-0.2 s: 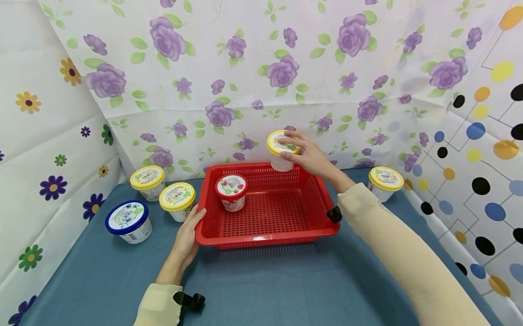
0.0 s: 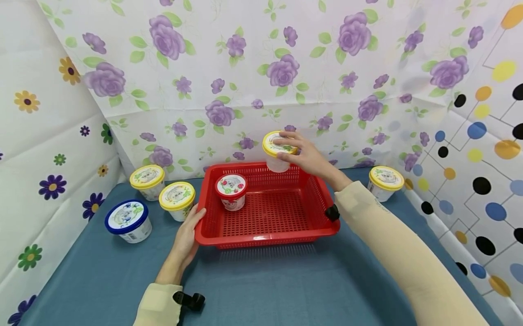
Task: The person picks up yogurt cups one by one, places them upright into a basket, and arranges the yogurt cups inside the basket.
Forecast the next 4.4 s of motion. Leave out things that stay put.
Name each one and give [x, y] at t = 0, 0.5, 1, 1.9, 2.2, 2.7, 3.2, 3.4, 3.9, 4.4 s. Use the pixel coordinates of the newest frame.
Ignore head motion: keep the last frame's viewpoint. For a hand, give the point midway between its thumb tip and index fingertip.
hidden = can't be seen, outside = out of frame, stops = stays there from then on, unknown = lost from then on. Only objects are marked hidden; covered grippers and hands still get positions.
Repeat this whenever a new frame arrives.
yogurt cup with yellow lid: [279, 151] [271, 158] [266, 163] [262, 169] [260, 172] [257, 183] [254, 194] [254, 196] [251, 205] [250, 211]
right hand: [273, 150] [265, 156] [261, 160] [257, 165] [256, 168] [254, 177] [250, 187] [249, 190] [244, 203] [242, 210]

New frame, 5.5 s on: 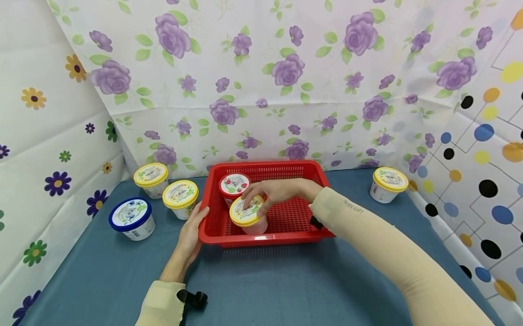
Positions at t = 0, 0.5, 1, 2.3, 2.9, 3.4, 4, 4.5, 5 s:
yogurt cup with yellow lid: [249, 215] [247, 216] [241, 217] [233, 217] stops
right hand: [247, 212] [249, 214] [243, 216] [261, 179] [296, 157] [322, 156] [344, 161] [359, 165] [374, 165]

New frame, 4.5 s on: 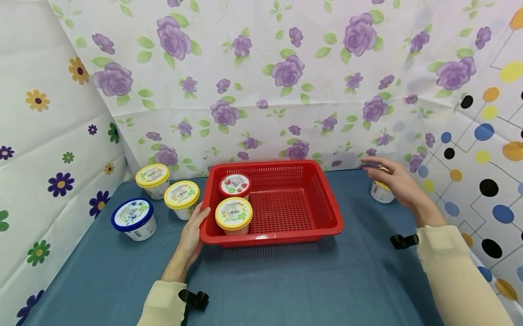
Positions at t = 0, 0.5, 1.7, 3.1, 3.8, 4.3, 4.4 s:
right hand: [359, 165] [374, 165] [379, 177] [378, 178] [380, 177] [380, 173] [379, 171]

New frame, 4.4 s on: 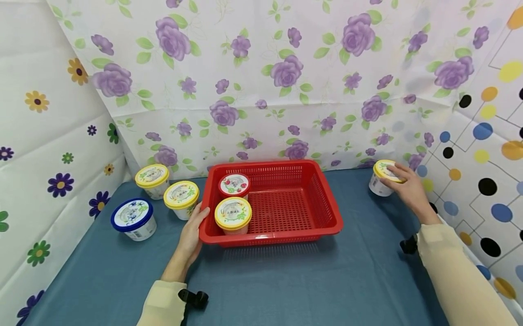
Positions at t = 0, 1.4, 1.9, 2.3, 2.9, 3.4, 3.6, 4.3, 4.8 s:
yogurt cup with yellow lid: [387, 177] [367, 155] [355, 147] [348, 145] [331, 139] [314, 143] [309, 146] [290, 154] [281, 160]
right hand: [378, 171] [360, 149] [350, 143] [343, 140] [326, 135] [309, 139] [303, 141] [283, 149] [274, 156]

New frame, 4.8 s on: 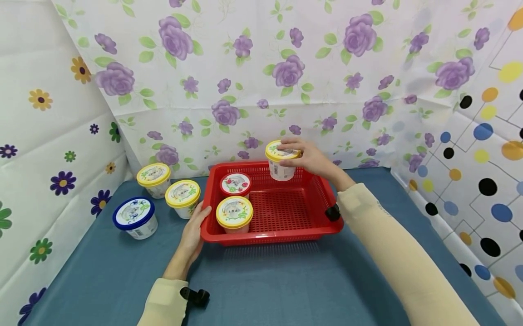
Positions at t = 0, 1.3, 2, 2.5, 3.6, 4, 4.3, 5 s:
yogurt cup with yellow lid: [283, 159] [274, 188] [275, 190] [274, 187] [268, 188] stops
right hand: [275, 156] [265, 185] [269, 190] [268, 186] [264, 190] [263, 189] [263, 188] [267, 179]

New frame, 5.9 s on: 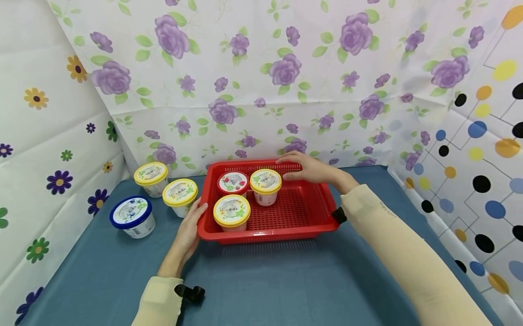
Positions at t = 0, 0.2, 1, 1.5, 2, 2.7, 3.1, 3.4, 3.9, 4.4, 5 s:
left hand: [206, 197] [202, 195] [200, 183] [203, 175] [203, 171] [201, 169] [199, 170] [198, 171] [194, 172] [193, 174] [189, 178]
right hand: [277, 170] [278, 170] [291, 170] [302, 175] [311, 177] [320, 178] [323, 180] [325, 182] [323, 184] [321, 186] [316, 190]

